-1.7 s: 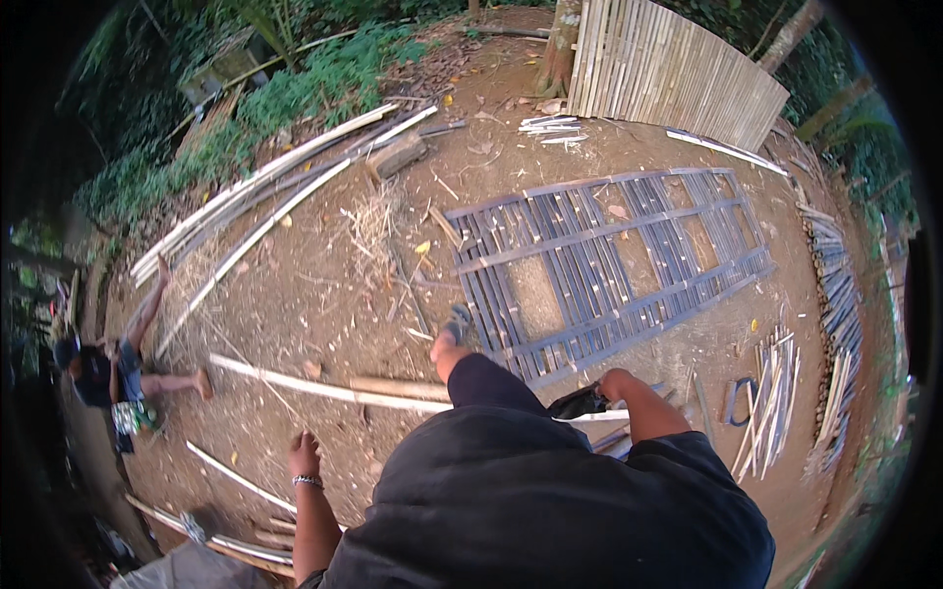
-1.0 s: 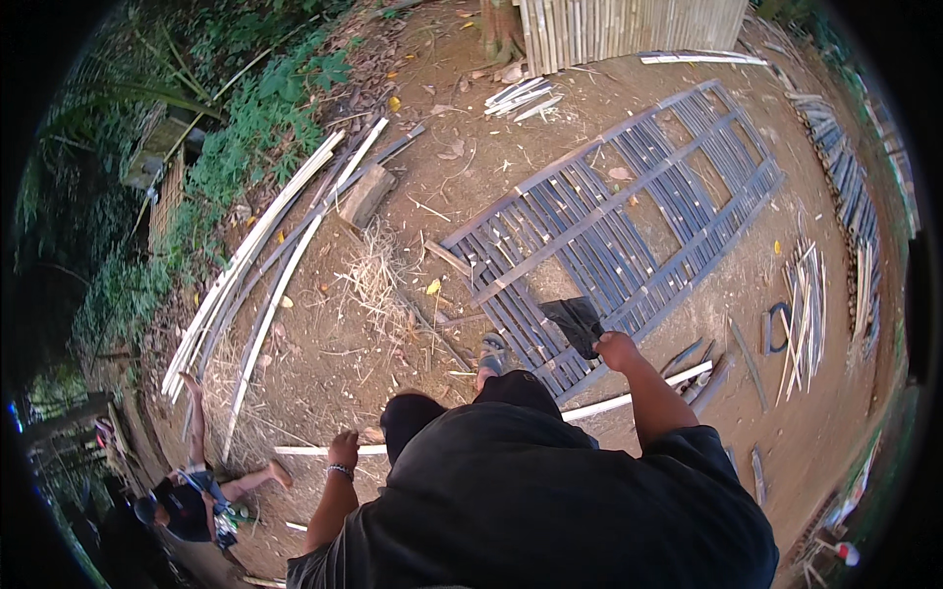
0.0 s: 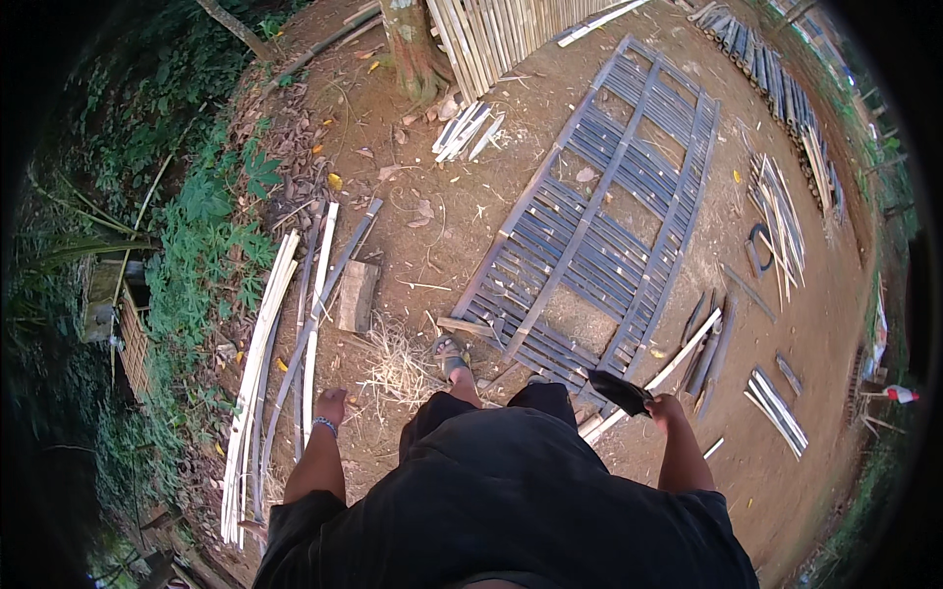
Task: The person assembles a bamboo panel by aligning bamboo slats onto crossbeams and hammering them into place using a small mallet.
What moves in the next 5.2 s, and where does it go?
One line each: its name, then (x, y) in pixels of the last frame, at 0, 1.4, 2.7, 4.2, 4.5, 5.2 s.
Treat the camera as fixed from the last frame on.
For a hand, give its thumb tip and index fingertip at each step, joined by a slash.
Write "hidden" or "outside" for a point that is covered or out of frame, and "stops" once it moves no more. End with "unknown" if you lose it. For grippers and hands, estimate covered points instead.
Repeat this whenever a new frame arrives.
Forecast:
black plastic bag: (620, 392) (599, 381) (572, 320) stops
wooden-handled hatchet: (467, 327) (467, 327) (474, 330) (535, 308) stops
left hand: (344, 389)/(343, 394) (402, 402)/(395, 401) (450, 337)/(459, 326) (468, 279)/(466, 268) stops
right hand: (644, 404)/(651, 410) (620, 385)/(623, 389) (580, 311)/(590, 305) (523, 319)/(531, 319) stops

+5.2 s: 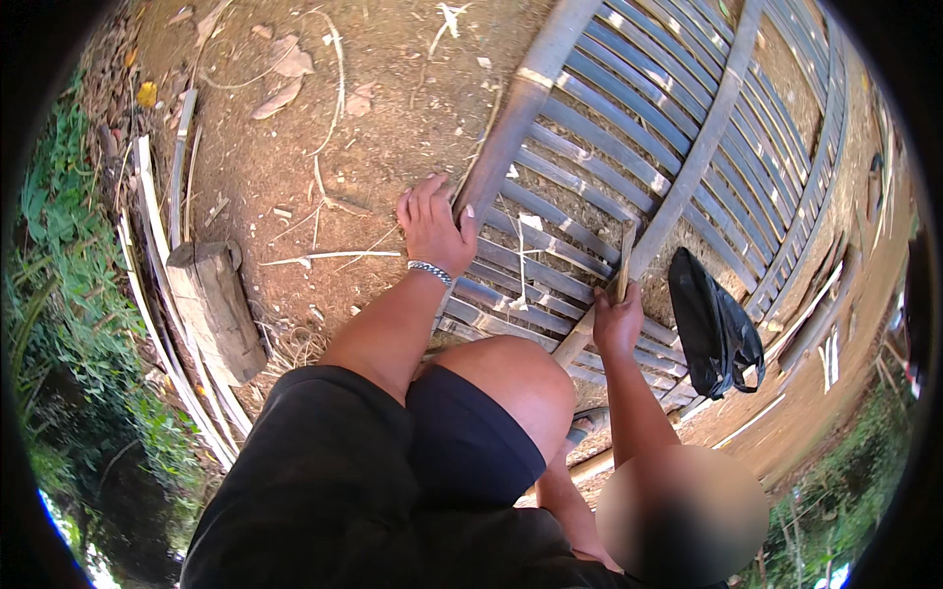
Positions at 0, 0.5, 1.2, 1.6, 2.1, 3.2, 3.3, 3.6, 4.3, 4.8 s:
wooden-handled hatchet: (625, 262) (582, 239) (652, 304) (652, 307) (654, 313) (644, 298) stops
left hand: (466, 210)/(451, 186) (477, 209)/(455, 187) (453, 198)/(433, 187) (444, 190)/(424, 180) (440, 189)/(419, 180) (455, 204)/(446, 195) (456, 204)/(447, 195) (456, 204)/(448, 194) (448, 206)/(441, 184) (450, 210)/(444, 186)
right hand: (599, 291)/(615, 290) (577, 266)/(595, 248) (602, 293)/(612, 285) (593, 287)/(606, 277) (595, 293)/(609, 282) (602, 291)/(615, 290) stops

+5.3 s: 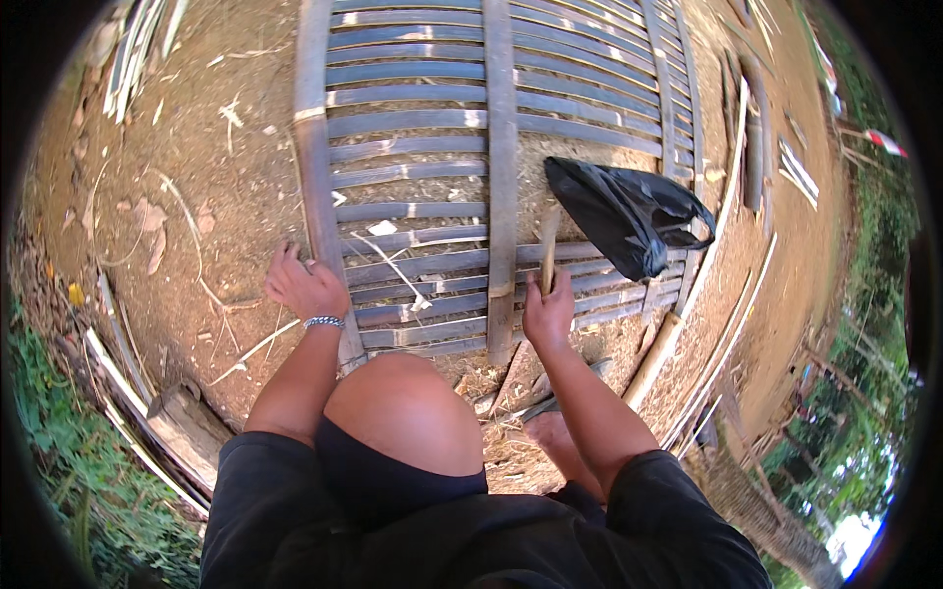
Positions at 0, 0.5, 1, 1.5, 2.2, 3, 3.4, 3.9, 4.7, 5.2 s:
black plastic bag: (626, 214) (626, 214) (592, 197) (596, 207) (617, 214) stops
wooden-handled hatchet: (548, 253) (564, 284) (561, 290) (561, 290) (561, 290) (561, 290) (561, 290) (561, 290) (569, 282) (581, 283)
small metal nail: hidden hidden hidden hidden hidden (410, 334) (401, 305) (328, 243) stops
left hand: (313, 262)/(296, 243) (298, 257)/(277, 239) (296, 257)/(278, 238) (305, 256)/(288, 235) (314, 267)/(288, 252) (416, 345)/(414, 336) (397, 307)/(393, 303) (328, 248)/(322, 248) (333, 251)/(329, 255) (330, 251)/(328, 255)
right hand: (529, 278)/(542, 271) (559, 297)/(587, 284) (576, 185)/(570, 179) (596, 179)/(587, 173) (668, 205)/(669, 200) (422, 330)/(428, 326) (436, 315)/(445, 299) (503, 321)/(510, 315) (554, 312)/(579, 285) (567, 316)/(579, 297)

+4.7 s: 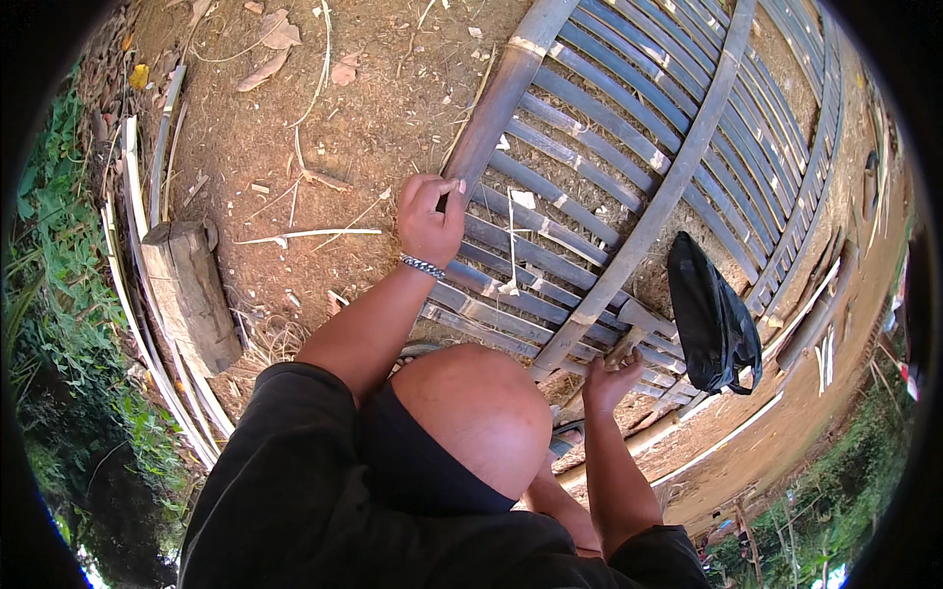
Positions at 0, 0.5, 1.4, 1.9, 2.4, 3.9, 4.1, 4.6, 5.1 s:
wooden-handled hatchet: (628, 342) (634, 348) (550, 265) (505, 221) (512, 206) (517, 211) (502, 211) (550, 212) (586, 239)
right hand: (599, 359)/(633, 348) (606, 368)/(624, 357) (541, 302)/(547, 279) (525, 257)/(520, 214) (525, 248)/(523, 206) (535, 253)/(530, 208) (529, 252)/(522, 208) (549, 247)/(555, 215) (559, 267)/(580, 256)

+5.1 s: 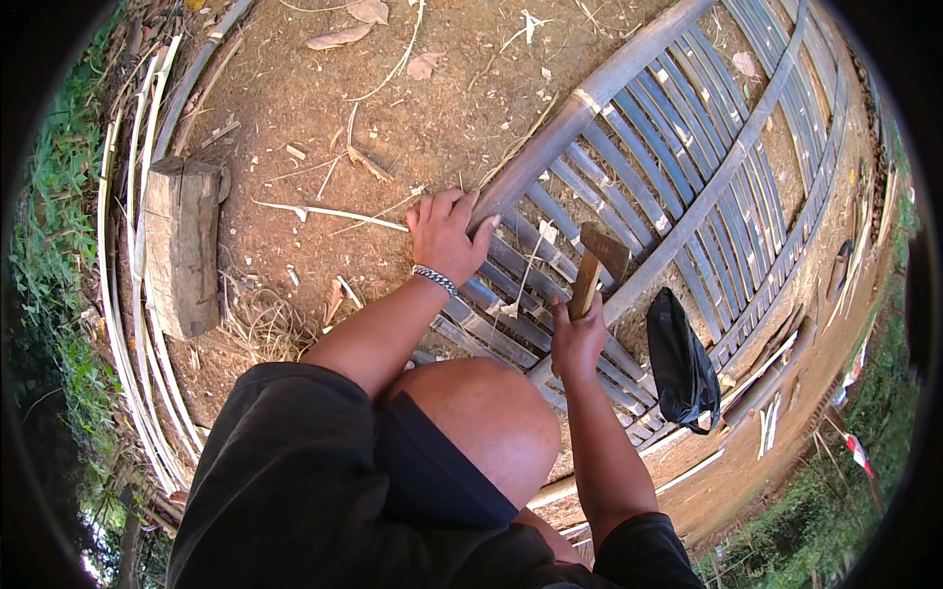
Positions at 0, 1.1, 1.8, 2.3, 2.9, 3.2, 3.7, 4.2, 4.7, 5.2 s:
black plastic bag: (682, 364) (682, 364) (682, 364) (682, 364) (682, 364) (682, 364) (682, 364) (682, 364) (657, 333) (663, 328)
wooden-handled hatchet: (588, 278) (532, 247) (533, 247) (560, 225) (551, 233) (575, 280) (559, 374) (566, 359) (561, 350) (558, 355)
left hand: (488, 221)/(472, 193) (481, 218)/(479, 199) (480, 221)/(479, 200) (482, 216)/(481, 194) (480, 219)/(485, 194) (480, 220)/(484, 208) (459, 199)/(455, 195) (701, 412)/(702, 406) (656, 316)/(652, 308) (667, 318)/(662, 312)
right hand: (558, 299)/(577, 292) (532, 276)/(542, 246) (531, 271)/(544, 244) (549, 251)/(556, 248) (547, 259)/(550, 253) (560, 302)/(564, 295) (543, 389)/(550, 379) (549, 378)/(556, 371) (548, 367)/(553, 359) (545, 371)/(552, 361)

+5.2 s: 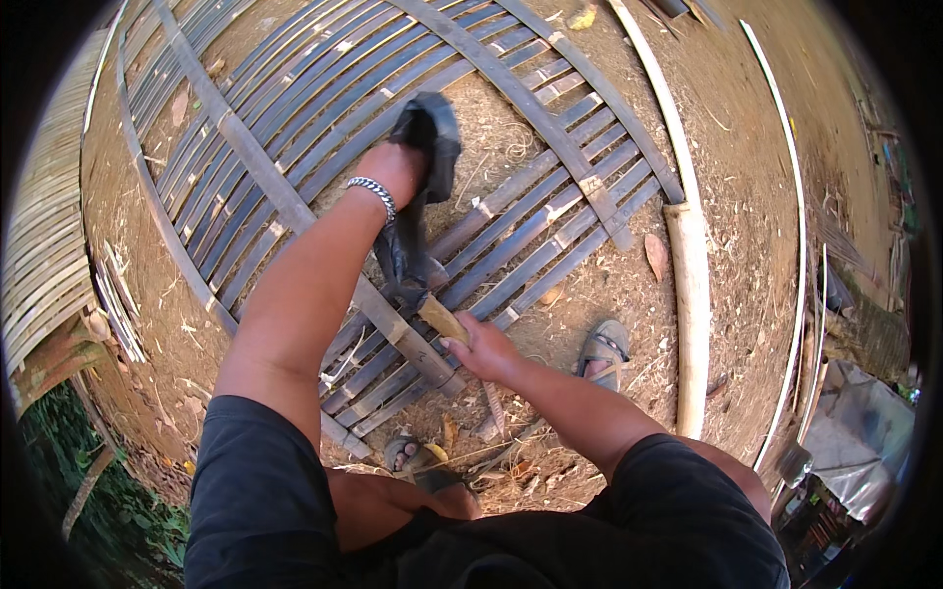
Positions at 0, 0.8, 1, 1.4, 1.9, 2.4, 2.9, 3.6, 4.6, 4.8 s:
wooden-handled hatchet: (439, 318) (462, 327) (435, 340) (386, 357) (397, 369) (375, 363) (369, 358) (329, 330) (289, 330) (289, 330)
left hand: (407, 171)/(406, 174) (267, 362)/(260, 352) (274, 381)/(276, 377) (281, 363)/(282, 359) (282, 369)/(282, 367) stops
right hand: (444, 342)/(454, 319) (471, 357)/(473, 334) (450, 373)/(451, 351) (400, 387)/(403, 365) (408, 399)/(411, 377) (387, 392)/(387, 369) (381, 387)/(383, 366) (350, 350)/(337, 324) (318, 341)/(297, 325) (318, 340)/(299, 325)

